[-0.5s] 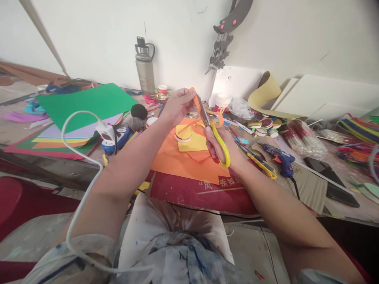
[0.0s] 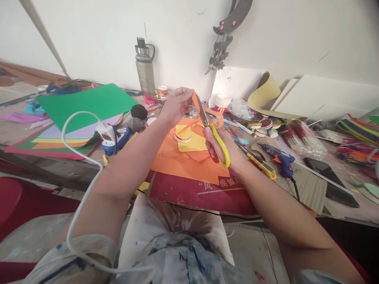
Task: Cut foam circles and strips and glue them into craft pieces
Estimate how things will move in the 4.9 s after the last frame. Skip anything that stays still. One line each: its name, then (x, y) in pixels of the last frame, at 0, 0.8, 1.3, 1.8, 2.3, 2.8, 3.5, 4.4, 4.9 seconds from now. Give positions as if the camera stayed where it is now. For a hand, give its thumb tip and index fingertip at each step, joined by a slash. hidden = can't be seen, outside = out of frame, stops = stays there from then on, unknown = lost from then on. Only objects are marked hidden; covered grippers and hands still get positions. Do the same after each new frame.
yellow and red handled scissors: (212, 134) (213, 134) (213, 134) (212, 134) (212, 133) (212, 134) (212, 134) (230, 123) (256, 108)
orange foam strip: (197, 103) (198, 107) (198, 107) (198, 107) (199, 108) (200, 108) (200, 110) (201, 97) (220, 129)
left hand: (196, 86)/(189, 95) (199, 94)/(193, 99) (200, 94)/(194, 100) (198, 91)/(192, 98) (201, 95)/(196, 101) (202, 94)/(196, 101) (203, 98)/(196, 103) (174, 81)/(174, 89) (203, 114)/(198, 108)
right hand: (201, 125)/(206, 141) (203, 124)/(207, 140) (203, 123)/(207, 139) (203, 124)/(207, 140) (204, 124)/(203, 136) (205, 124)/(204, 137) (201, 122)/(206, 138) (221, 107)/(222, 123) (252, 94)/(241, 107)

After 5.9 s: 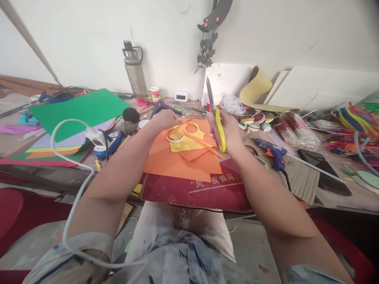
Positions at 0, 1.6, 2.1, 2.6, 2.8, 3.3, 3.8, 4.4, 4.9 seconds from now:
yellow and red handled scissors: (216, 117) hidden (222, 108) (220, 108) (220, 109) (209, 116) (210, 116) (204, 120) (211, 116)
orange foam strip: (198, 139) (218, 105) (215, 103) (213, 110) (211, 115) (190, 92) (189, 93) (181, 105) (192, 93)
left hand: (182, 123)/(171, 124) (207, 129)/(203, 127) (208, 130)/(205, 129) (211, 132)/(203, 128) (214, 133)/(203, 129) (204, 108)/(192, 111) (206, 107)/(194, 112) (172, 84)/(166, 90) (203, 112)/(201, 115)

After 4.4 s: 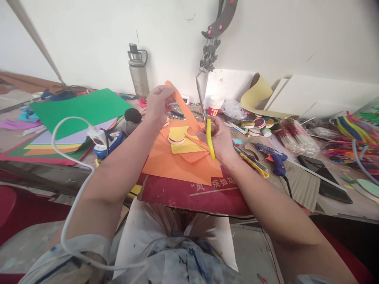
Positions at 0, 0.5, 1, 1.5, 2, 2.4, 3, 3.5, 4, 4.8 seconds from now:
yellow and red handled scissors: (207, 123) (214, 119) (211, 123) (208, 128) stops
orange foam strip: (184, 107) (195, 96) (170, 79) (170, 81) (174, 84) (175, 84) (175, 84) (173, 80) (174, 78) (178, 87)
left hand: (176, 86)/(169, 92) (205, 115)/(203, 118) (181, 84)/(175, 92) (181, 85)/(174, 93) (184, 89)/(178, 95) (183, 91)/(178, 96) (186, 90)/(178, 96) (186, 91)/(179, 96) (186, 93)/(181, 97) (184, 87)/(176, 97)
right hand: (190, 132)/(202, 122) (198, 122)/(208, 117) unknown

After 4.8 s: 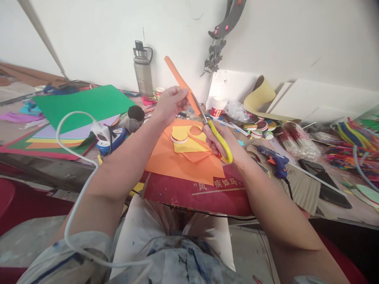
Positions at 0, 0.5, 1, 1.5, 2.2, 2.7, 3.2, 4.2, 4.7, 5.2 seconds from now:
orange foam strip: (184, 85) (183, 84) (183, 86) (186, 88) (186, 87) (190, 94) (190, 94) (191, 96) stops
left hand: (190, 86)/(182, 96) (191, 86)/(182, 96) (188, 81)/(183, 91) (192, 87)/(185, 96) (190, 86)/(184, 96) (192, 88)/(185, 97) (191, 89)/(186, 96) (193, 91)/(186, 98) (196, 94)/(188, 98) (198, 93)/(188, 98)

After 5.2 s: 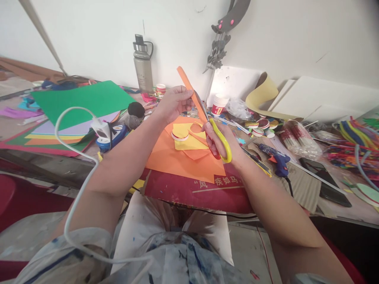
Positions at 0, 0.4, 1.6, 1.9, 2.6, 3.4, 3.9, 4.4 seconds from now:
orange foam strip: (193, 94) (191, 92) (193, 94) (193, 97) (195, 98) (196, 102) stops
left hand: (199, 89)/(189, 94) (192, 82)/(184, 92) (192, 86)/(188, 94) (193, 82)/(184, 92) (197, 86)/(188, 94) stops

